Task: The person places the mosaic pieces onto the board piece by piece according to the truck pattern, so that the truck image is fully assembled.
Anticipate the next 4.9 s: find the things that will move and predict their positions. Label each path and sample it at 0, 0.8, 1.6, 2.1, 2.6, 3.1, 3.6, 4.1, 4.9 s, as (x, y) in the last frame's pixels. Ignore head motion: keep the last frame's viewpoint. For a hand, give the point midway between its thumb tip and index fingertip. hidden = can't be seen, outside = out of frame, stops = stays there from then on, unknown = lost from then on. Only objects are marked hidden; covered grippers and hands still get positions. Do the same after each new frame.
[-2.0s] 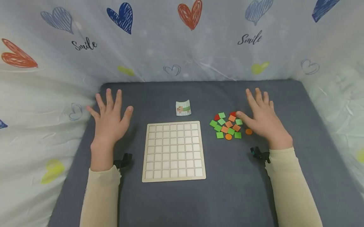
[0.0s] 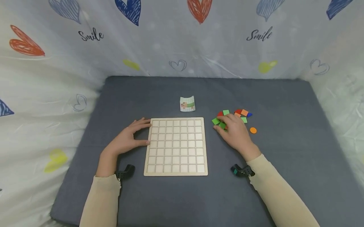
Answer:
green square tile: (222, 125) (222, 126) (209, 132) (198, 144) stops
right hand: (215, 123) (219, 126) (205, 133) (195, 145) (196, 145) (195, 145) (196, 144) (196, 143) (212, 122)

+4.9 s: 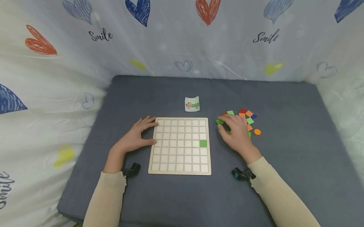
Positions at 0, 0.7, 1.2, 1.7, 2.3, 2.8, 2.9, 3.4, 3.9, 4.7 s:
green square tile: (220, 122) (219, 124) (220, 127) (218, 127) (205, 145) (203, 151) stops
right hand: (216, 122) (216, 124) (217, 126) (214, 128) (203, 146) (200, 152) (200, 152) (201, 152) (200, 152) (214, 144)

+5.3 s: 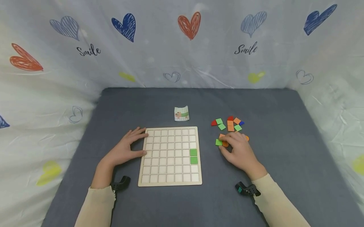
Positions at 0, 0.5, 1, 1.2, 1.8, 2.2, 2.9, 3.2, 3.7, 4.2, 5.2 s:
green square tile: (219, 143) (219, 144) (219, 145) (219, 145) (219, 145) (219, 145) (216, 142) (212, 141) (194, 148) (187, 152) (186, 153)
right hand: (219, 144) (217, 145) (216, 144) (216, 144) (216, 145) (217, 145) (213, 143) (210, 141) (191, 148) (183, 153) (184, 154)

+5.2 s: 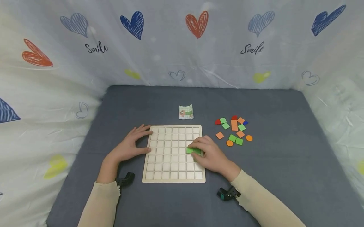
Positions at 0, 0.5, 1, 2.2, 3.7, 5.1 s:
green square tile: (233, 138) (233, 138) (233, 138) (233, 138) (231, 138) (194, 156)
right hand: (188, 152) (188, 153) (191, 149) (233, 138) (230, 139) (192, 157)

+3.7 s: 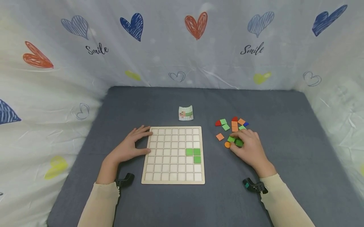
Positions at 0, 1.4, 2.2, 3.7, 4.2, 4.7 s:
green square tile: (231, 139) (194, 157) (190, 160) stops
right hand: (230, 141) (192, 158) (187, 161) (195, 150) (216, 129) (224, 127)

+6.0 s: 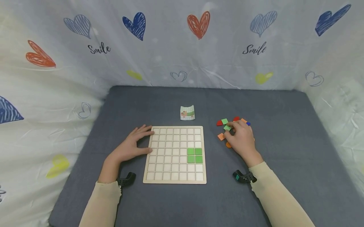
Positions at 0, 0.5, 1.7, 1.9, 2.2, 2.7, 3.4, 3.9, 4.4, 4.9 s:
light green square tile: (227, 128) (226, 126) (183, 150) stops
right hand: (226, 128) (224, 127) (181, 151) (181, 152) (182, 152) (181, 152) (181, 152) (185, 144) (206, 125) (223, 121)

